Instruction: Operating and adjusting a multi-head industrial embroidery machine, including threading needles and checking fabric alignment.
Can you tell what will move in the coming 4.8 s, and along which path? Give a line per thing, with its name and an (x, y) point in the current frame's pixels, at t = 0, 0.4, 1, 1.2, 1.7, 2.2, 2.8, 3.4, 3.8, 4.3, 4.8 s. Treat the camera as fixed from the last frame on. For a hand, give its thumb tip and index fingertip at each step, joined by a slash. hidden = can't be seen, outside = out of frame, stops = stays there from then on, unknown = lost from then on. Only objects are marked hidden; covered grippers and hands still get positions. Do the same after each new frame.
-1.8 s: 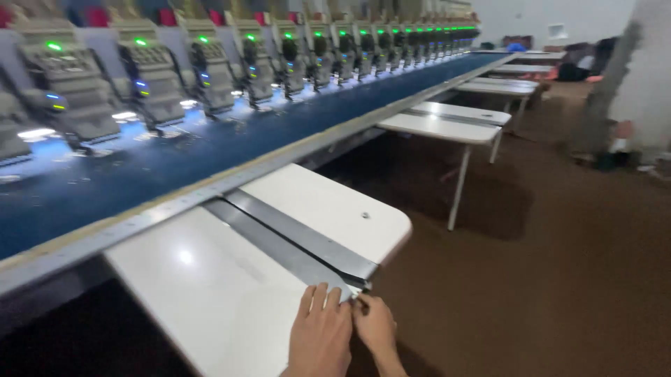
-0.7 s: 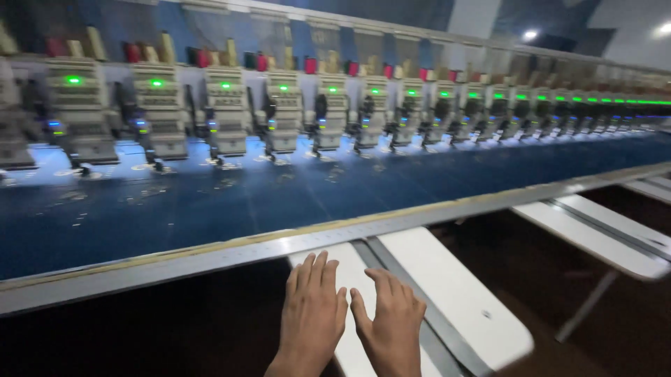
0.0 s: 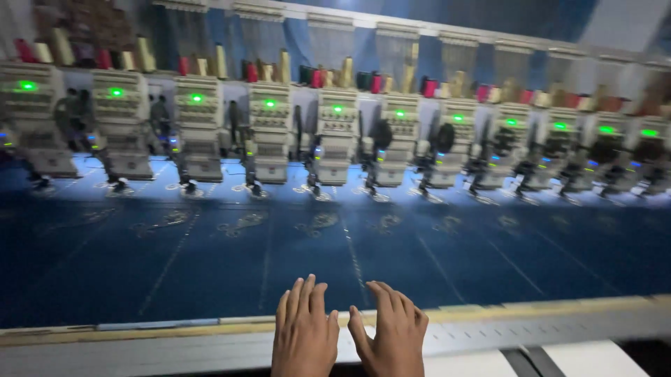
left hand: (335, 313)/(324, 286) (290, 242)/(277, 231) (215, 249)/(217, 248) (227, 243)/(221, 235) (225, 238)/(228, 238) (255, 226)/(254, 226) (252, 222)/(254, 225) (257, 227)/(258, 228) (270, 226)/(271, 228) (269, 221)/(269, 221) (248, 210)/(247, 216)
right hand: (352, 310)/(367, 286) (296, 231)/(303, 219) (245, 258)/(246, 253) (243, 251)/(244, 246) (264, 234)/(259, 235) (268, 235)/(263, 235) (271, 232)/(266, 233) (272, 233)/(273, 229) (281, 226)/(285, 222) (282, 226)/(284, 220) (274, 223)/(275, 221)

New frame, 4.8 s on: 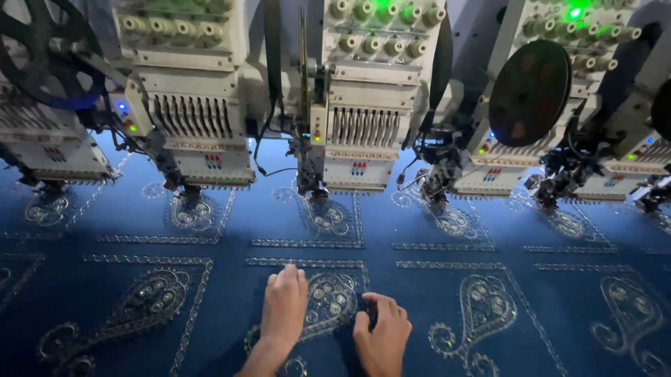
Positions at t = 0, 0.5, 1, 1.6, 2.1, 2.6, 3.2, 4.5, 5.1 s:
left hand: (303, 273)/(300, 286) (337, 304)/(310, 272) (370, 315)/(338, 275) (341, 288)/(349, 284) (317, 269)/(319, 274) (290, 293)/(295, 279) (293, 289)/(298, 295) (299, 295)/(305, 294) (301, 307)/(305, 307)
right hand: (366, 313)/(363, 297) (372, 314)/(372, 296) (382, 314)/(381, 299) (385, 316)/(384, 300) (363, 314)/(360, 304) (360, 308)/(357, 299) (349, 313)/(347, 307) (347, 312)/(348, 317) (328, 311)/(325, 313)

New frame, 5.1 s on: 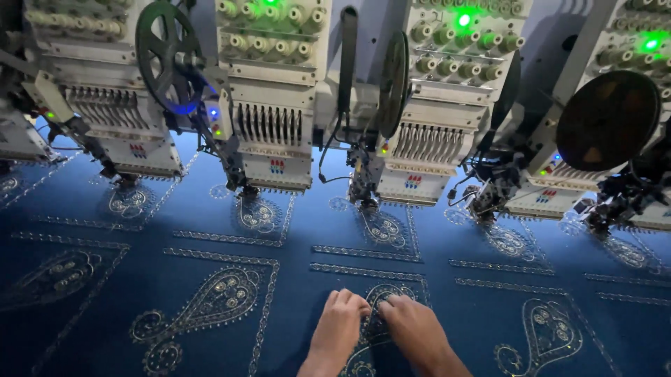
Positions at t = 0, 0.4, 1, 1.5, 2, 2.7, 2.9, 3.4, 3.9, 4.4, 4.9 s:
left hand: (365, 311)/(369, 311) (344, 313)/(350, 324) (363, 262)/(355, 277) (370, 246)/(379, 246) (392, 250)/(394, 250) (367, 223)/(366, 226) (372, 231)/(358, 225) (344, 320)/(341, 302) (338, 340)/(309, 310) (337, 331)/(297, 302) (317, 291)/(284, 266)
right hand: (389, 317)/(385, 319) (370, 334)/(372, 351) (392, 285)/(393, 277) (390, 285)/(392, 272) (393, 284)/(392, 270) (386, 283)/(390, 268) (389, 284)/(393, 268) (384, 288)/(387, 269) (354, 354)/(359, 323) (360, 342)/(365, 324) (339, 334)/(357, 300)

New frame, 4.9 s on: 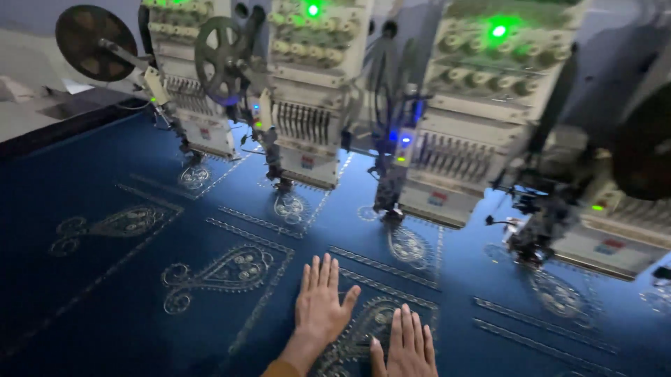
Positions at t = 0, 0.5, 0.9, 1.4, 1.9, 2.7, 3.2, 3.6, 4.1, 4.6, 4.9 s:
loose pale embroidery thread: hidden (322, 251) (320, 250) (317, 246) (317, 246) (317, 246) (317, 246) (314, 237) (318, 243) (316, 244) (314, 250)
left hand: (358, 286)/(334, 258) (316, 228)/(319, 225) (310, 228)/(311, 225) (287, 235)/(277, 222) (284, 221)/(286, 233) (293, 240)/(283, 224) (280, 233)/(283, 228) (291, 218)/(295, 224) (317, 235)/(317, 234) (318, 213)/(316, 217) (307, 226)/(302, 223)
right hand: (372, 336)/(396, 310) (320, 296)/(339, 265) (320, 291)/(339, 263) (316, 296)/(337, 264) (312, 286)/(337, 260) (303, 268)/(330, 246) (300, 266)/(329, 245) (298, 263)/(328, 242) (301, 263)/(321, 244) (304, 263)/(319, 244) (309, 265)/(319, 243)

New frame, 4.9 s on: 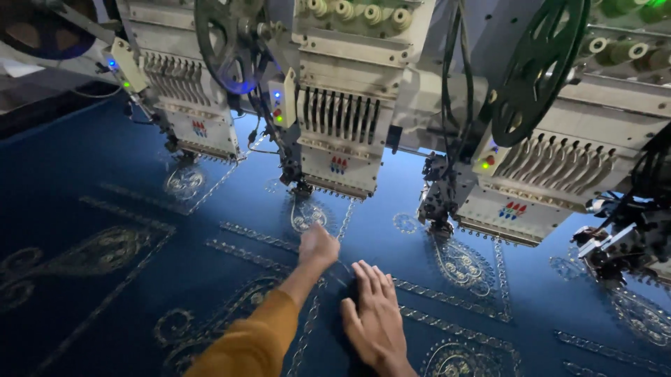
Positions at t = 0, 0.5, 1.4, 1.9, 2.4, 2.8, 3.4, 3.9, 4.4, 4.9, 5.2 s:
loose pale embroidery thread: (340, 266) hidden hidden (360, 261) hidden hidden hidden hidden hidden (359, 345) (359, 345)
left hand: (330, 238)/(321, 232) (386, 299)/(365, 263) (382, 266)/(388, 273) (390, 272)/(383, 268) (367, 266)/(367, 247) (388, 354)/(359, 310) (400, 275)/(377, 240) outside (374, 337)/(367, 299) (351, 307)/(346, 301) (356, 287)/(356, 285)
right hand: (347, 298)/(354, 264) (413, 295)/(420, 268) (429, 292)/(428, 269) (436, 300)/(436, 270) (428, 334)/(426, 294) (428, 344)/(428, 305) (428, 348)/(428, 311) (419, 371)/(421, 328) outside outside outside

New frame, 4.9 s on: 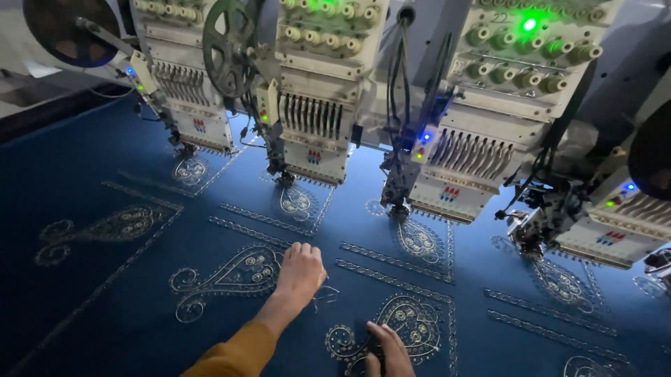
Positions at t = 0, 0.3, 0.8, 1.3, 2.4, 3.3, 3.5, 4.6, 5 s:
left hand: (319, 268)/(315, 263) (323, 250)/(323, 249) (325, 267)/(314, 264) (326, 289)/(323, 291) outside/(410, 364) (403, 333)/(413, 338) (407, 333)/(415, 345) outside/(390, 348) unknown
right hand: (367, 345)/(370, 321) (371, 342)/(371, 321) (374, 340)/(374, 320) (380, 343)/(382, 318) outside/(465, 366) outside/(468, 361) outside/(470, 362) outside unknown

